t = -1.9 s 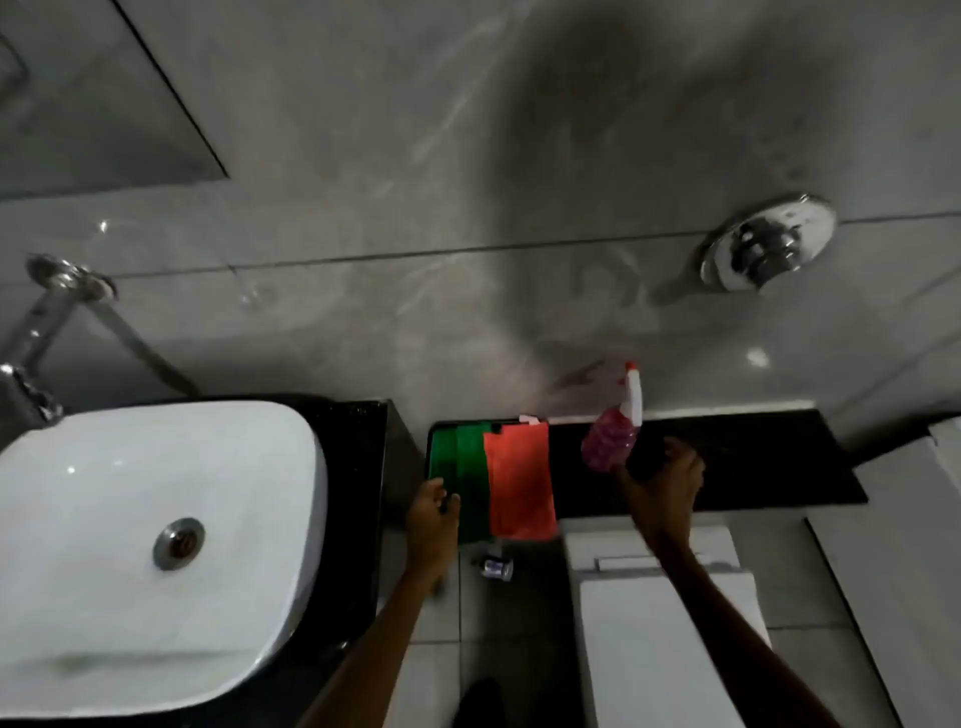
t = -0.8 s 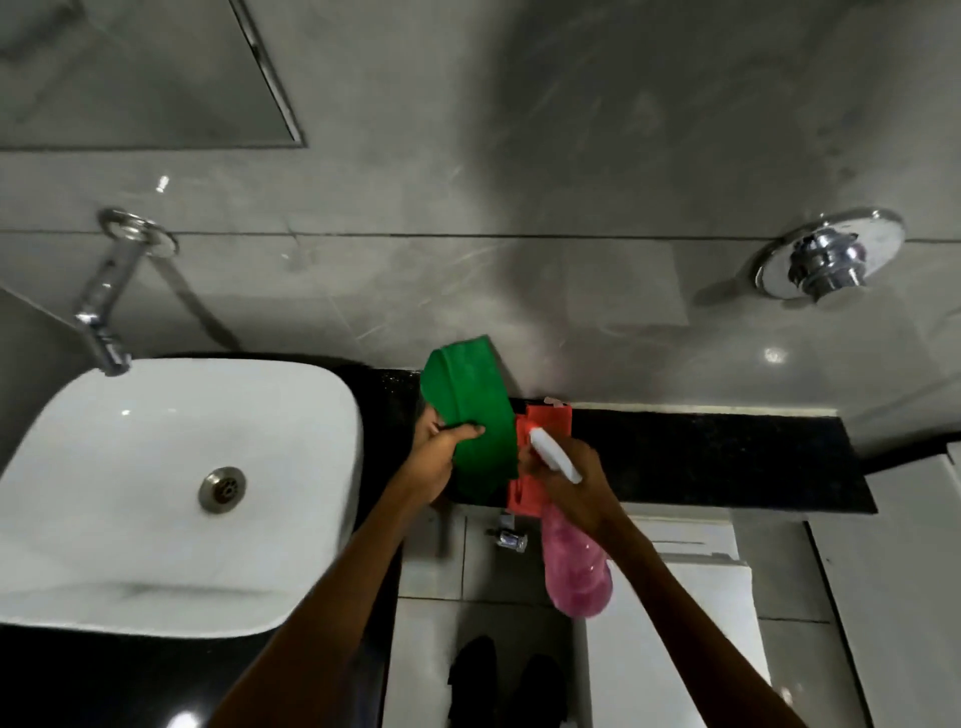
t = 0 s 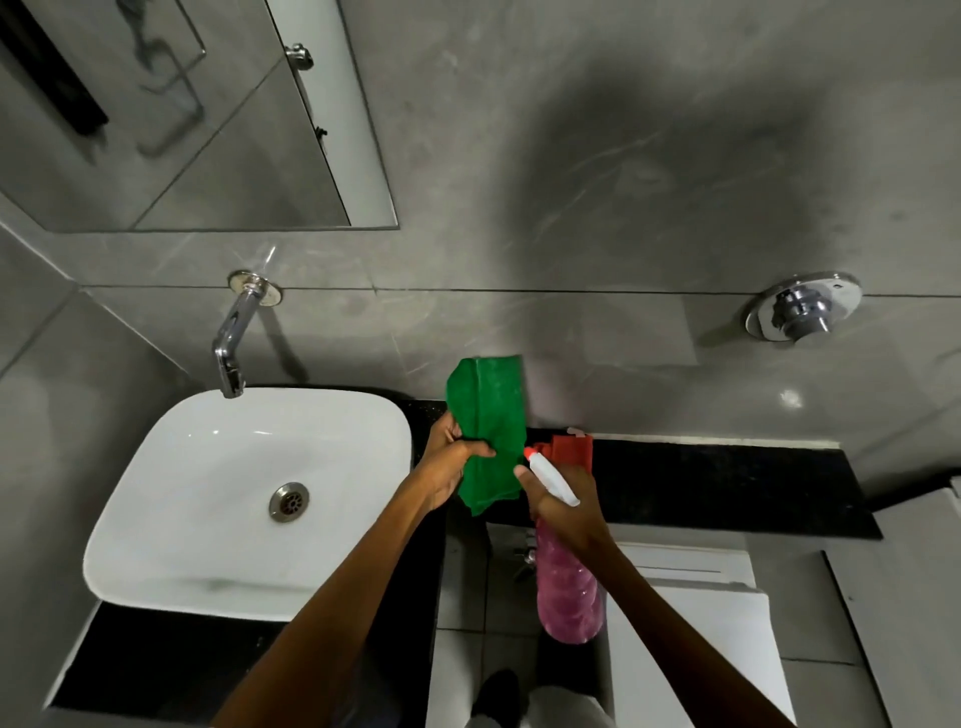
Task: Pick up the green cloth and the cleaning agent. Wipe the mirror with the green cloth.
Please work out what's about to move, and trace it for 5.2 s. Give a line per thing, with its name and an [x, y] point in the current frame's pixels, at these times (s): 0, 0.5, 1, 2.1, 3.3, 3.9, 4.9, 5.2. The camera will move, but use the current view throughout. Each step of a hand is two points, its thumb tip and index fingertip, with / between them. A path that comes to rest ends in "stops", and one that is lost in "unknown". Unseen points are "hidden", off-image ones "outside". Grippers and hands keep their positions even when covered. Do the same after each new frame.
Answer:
green cloth: [490, 428] [527, 446] [527, 446] outside outside outside outside outside
pink spray bottle: [566, 563] [633, 477] [648, 459] hidden hidden hidden hidden hidden
left hand: [493, 462]/[492, 418] [530, 476]/[523, 440] [526, 475]/[519, 434] outside outside outside outside outside
right hand: [520, 473]/[533, 494] [625, 440]/[638, 433] [645, 454]/[659, 436] outside outside unknown

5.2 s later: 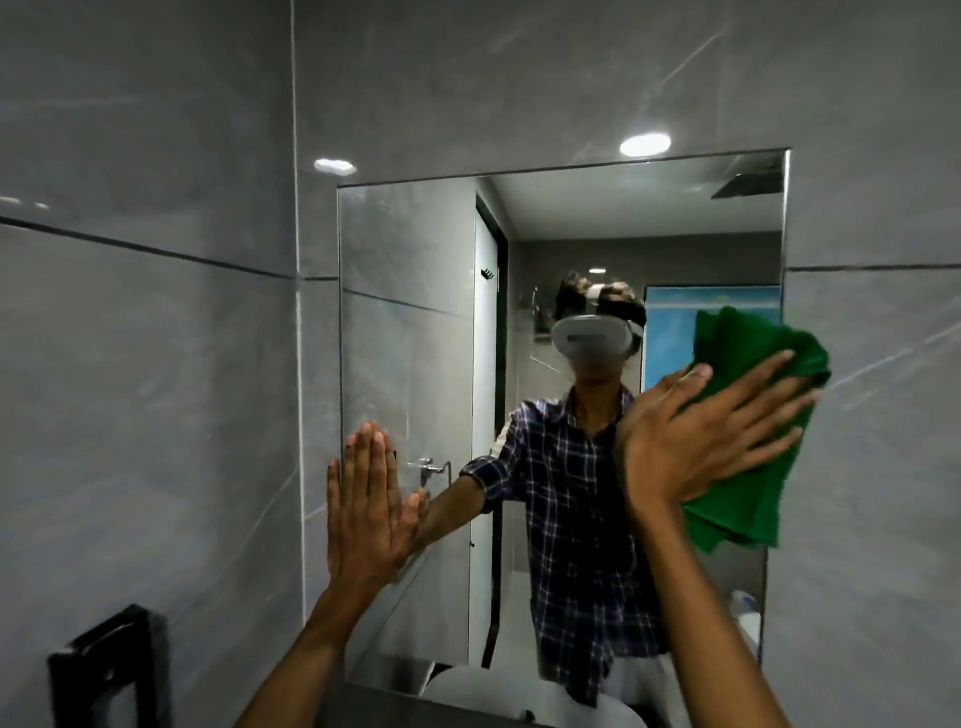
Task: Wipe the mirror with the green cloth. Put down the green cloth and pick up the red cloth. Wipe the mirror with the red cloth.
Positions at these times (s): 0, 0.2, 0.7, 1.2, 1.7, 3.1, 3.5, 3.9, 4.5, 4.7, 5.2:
green cloth: [746, 428] [563, 394] [401, 424] outside outside outside stops
red cloth: hidden hidden hidden outside outside outside outside [700, 547] [689, 430] [660, 394] [456, 409]
left hand: [410, 484]/[376, 437] [410, 483]/[377, 435] [353, 465]/[358, 444] outside outside outside outside [679, 511]/[678, 491] [424, 450]/[397, 390] [397, 445]/[367, 392] [380, 457]/[362, 402]
right hand: [712, 373]/[791, 369] [511, 342]/[575, 326] [360, 442]/[349, 388] outside outside outside outside [746, 493]/[788, 450] [649, 425]/[705, 368] [611, 374]/[699, 355] [440, 441]/[433, 370]

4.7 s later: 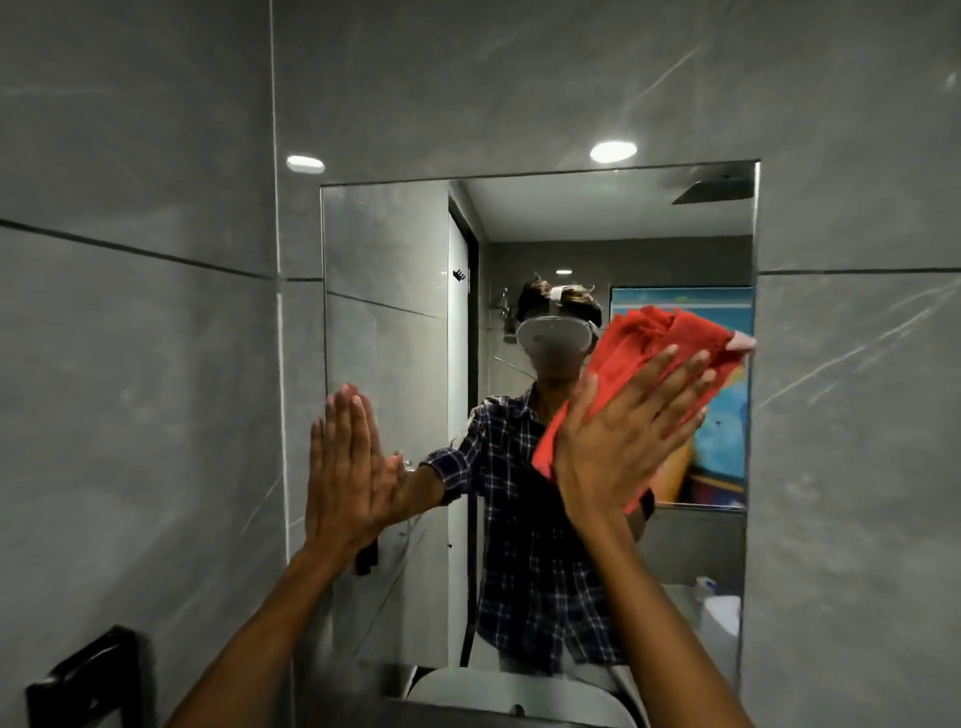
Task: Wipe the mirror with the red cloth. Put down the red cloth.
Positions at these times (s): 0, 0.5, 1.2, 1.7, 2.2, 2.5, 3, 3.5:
red cloth: [643, 393] [446, 411] [661, 206] [352, 297] [687, 318] [592, 311] [399, 471] outside
left hand: [387, 449]/[354, 397] [368, 462]/[348, 406] [371, 460]/[348, 402] [373, 456]/[354, 404] [368, 460]/[347, 401] [370, 458]/[347, 402] [385, 504]/[386, 476] outside
right hand: [598, 375]/[679, 356] [430, 443]/[423, 373] [616, 211]/[685, 166] [325, 321]/[321, 249] [660, 343]/[717, 278] [549, 324]/[606, 275] [391, 494]/[371, 439] outside

